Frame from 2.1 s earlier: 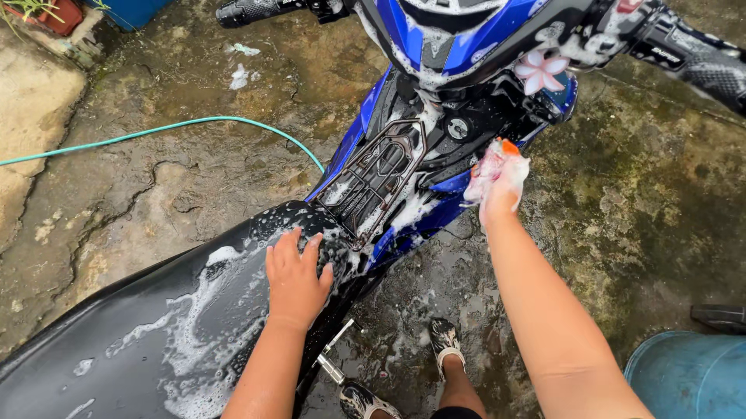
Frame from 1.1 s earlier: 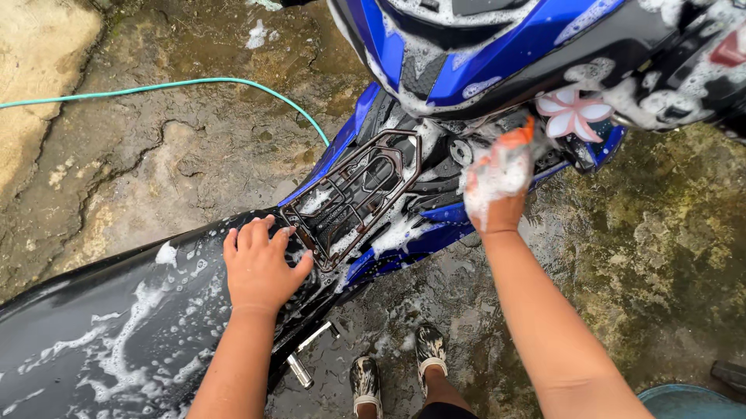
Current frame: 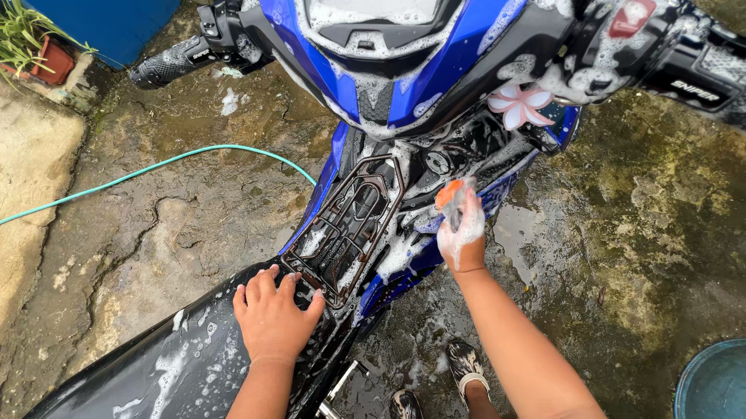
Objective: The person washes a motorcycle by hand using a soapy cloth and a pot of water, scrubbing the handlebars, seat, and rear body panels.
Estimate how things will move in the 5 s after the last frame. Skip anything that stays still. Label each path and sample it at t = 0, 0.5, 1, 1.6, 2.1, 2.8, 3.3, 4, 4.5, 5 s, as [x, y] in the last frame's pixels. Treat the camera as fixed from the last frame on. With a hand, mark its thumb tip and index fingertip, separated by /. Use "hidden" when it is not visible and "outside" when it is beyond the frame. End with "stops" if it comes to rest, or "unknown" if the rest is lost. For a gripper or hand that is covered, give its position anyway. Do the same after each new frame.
soapy orange cloth: [453, 198] [445, 197] [437, 166] [436, 191] [506, 159] [405, 248] [395, 254] [513, 127] [464, 129] [426, 142]
left hand: [316, 295]/[291, 276] [316, 295]/[288, 276] [313, 296]/[287, 277] [314, 293]/[292, 275] [316, 297]/[293, 279] [324, 297]/[301, 282] [329, 299]/[304, 283] [328, 305]/[303, 289] [329, 305]/[305, 291] [332, 294]/[308, 278]
right hand: [454, 200]/[464, 179] [463, 196]/[433, 181] [429, 191]/[413, 169] [430, 212]/[408, 191] [486, 162]/[502, 144] [398, 271]/[398, 249] [379, 280]/[373, 253] [502, 137]/[527, 128] [484, 138]/[484, 120] [437, 114]/[424, 100]

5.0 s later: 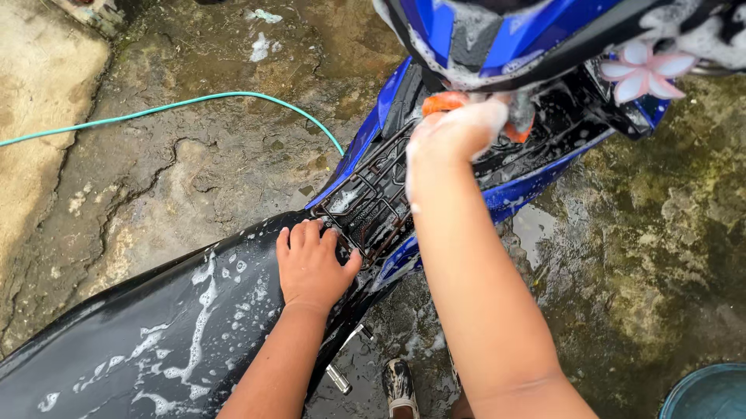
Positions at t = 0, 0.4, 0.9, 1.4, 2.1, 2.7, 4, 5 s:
soapy orange cloth: [478, 113] [437, 111] [375, 156] [378, 54] [409, 22] [429, 21] [367, 154] [434, 177]
left hand: [356, 250]/[333, 231] [359, 241]/[334, 227] [346, 240]/[324, 227] [276, 218]/[265, 210] [243, 207]/[237, 202] [243, 207]/[240, 203] [255, 201]/[251, 198] [272, 205]/[254, 189]
right hand: [498, 84]/[484, 69] [463, 84]/[447, 69] [364, 188]/[348, 167] [353, 79]/[361, 74] [389, 53]/[406, 38] [401, 62]/[414, 45] [365, 160]/[362, 157] [421, 197]/[429, 166]

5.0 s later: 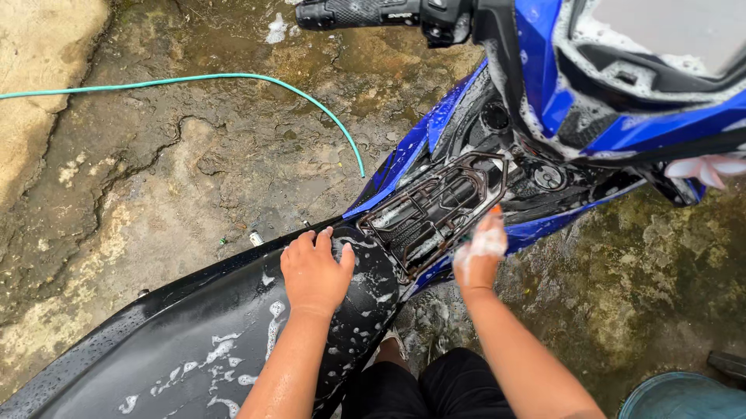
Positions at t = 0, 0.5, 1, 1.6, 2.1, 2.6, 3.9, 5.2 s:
soapy orange cloth: [490, 226] [530, 275] [482, 267] [483, 307] [556, 295] [474, 279] outside [630, 378]
left hand: [347, 247]/[326, 228] [361, 258]/[340, 241] [361, 276]/[349, 259] [361, 276]/[348, 260] [360, 272]/[348, 255] [358, 273]/[346, 255] outside outside
right hand: [474, 242]/[487, 215] [528, 287]/[535, 258] [459, 285]/[468, 267] [504, 296]/[495, 299] [543, 295]/[563, 288] [461, 278]/[491, 267] outside [668, 366]/[641, 352]

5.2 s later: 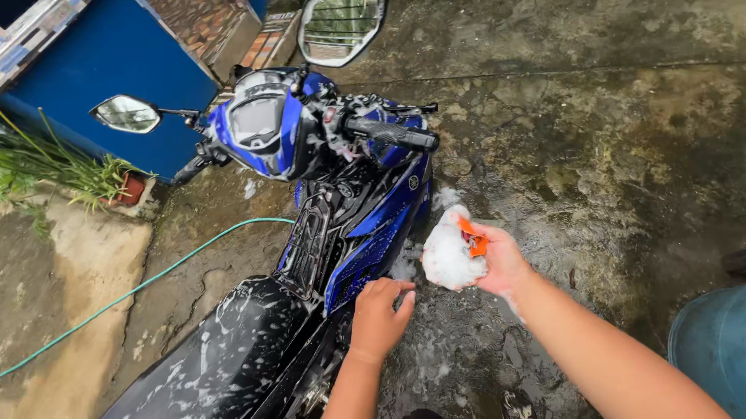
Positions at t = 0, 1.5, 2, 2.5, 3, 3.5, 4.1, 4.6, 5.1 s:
soapy orange cloth: [455, 248] [442, 195] [440, 186] [437, 180] [429, 231] [436, 199] [412, 256] [416, 239] [457, 171]
left hand: [411, 296]/[409, 288] [413, 211]/[403, 197] [416, 199]/[403, 184] [421, 185]/[405, 170] [420, 194]/[406, 179] [425, 183]/[410, 168] [427, 174]/[411, 157] [425, 180]/[410, 161] [370, 238]/[351, 219]
right hand: [472, 222]/[448, 223] [425, 195]/[426, 184] [442, 180]/[443, 172] [443, 170]/[434, 166] [432, 214]/[424, 215] [432, 195]/[439, 187] [418, 236]/[402, 237] [425, 221]/[414, 219] [446, 172]/[448, 163]

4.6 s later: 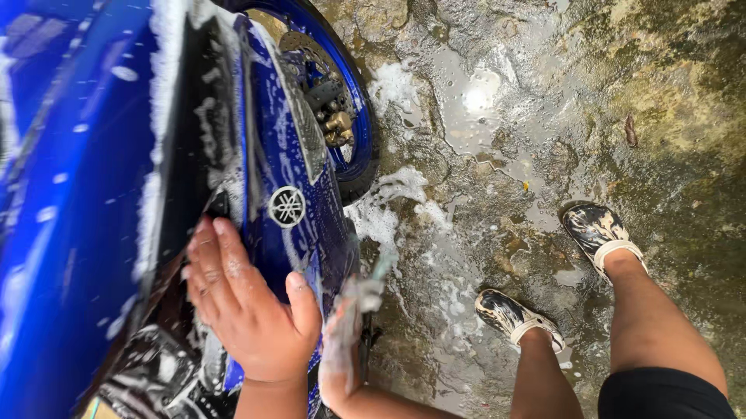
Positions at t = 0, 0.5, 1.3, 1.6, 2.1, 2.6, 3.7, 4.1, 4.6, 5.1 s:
soapy orange cloth: [353, 305] [373, 198] [296, 394] [322, 260] [358, 256] [377, 187] hidden hidden [333, 339] [224, 398]
left hand: [287, 272]/[222, 226] outside [291, 399]/[185, 384] [288, 388]/[185, 375] [301, 399]/[203, 384] [306, 393]/[204, 366] outside outside outside outside
right hand: [360, 259]/[341, 245] [338, 222]/[339, 177] outside/[260, 389] [265, 418]/[239, 387] [339, 273]/[343, 201] [373, 154]/[373, 141] unknown

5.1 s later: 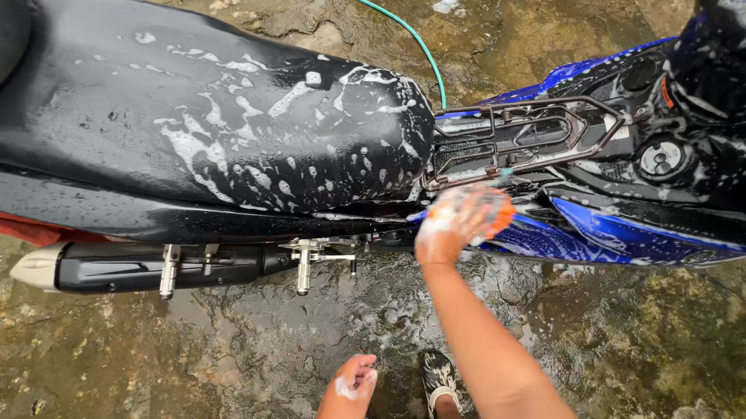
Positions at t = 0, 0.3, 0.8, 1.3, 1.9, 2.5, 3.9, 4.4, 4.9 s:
soapy orange cloth: [476, 213] [448, 220] [429, 223] [528, 257] [558, 254] [470, 229] [483, 247] [494, 270] [369, 212]
left hand: [372, 373]/[370, 359] [384, 370]/[383, 357] [385, 362]/[382, 349] [400, 372]/[394, 360] [425, 391]/[415, 378] [424, 392]/[413, 380] [435, 389]/[425, 374] [423, 387]/[414, 373] [391, 404]/[382, 392]
right hand: [434, 215]/[459, 195] [446, 246]/[431, 228] [410, 245]/[408, 222] [561, 265]/[529, 266] [570, 240]/[546, 235] [514, 237]/[490, 239] [505, 261]/[487, 250] [499, 271]/[491, 265] [387, 229]/[362, 229]

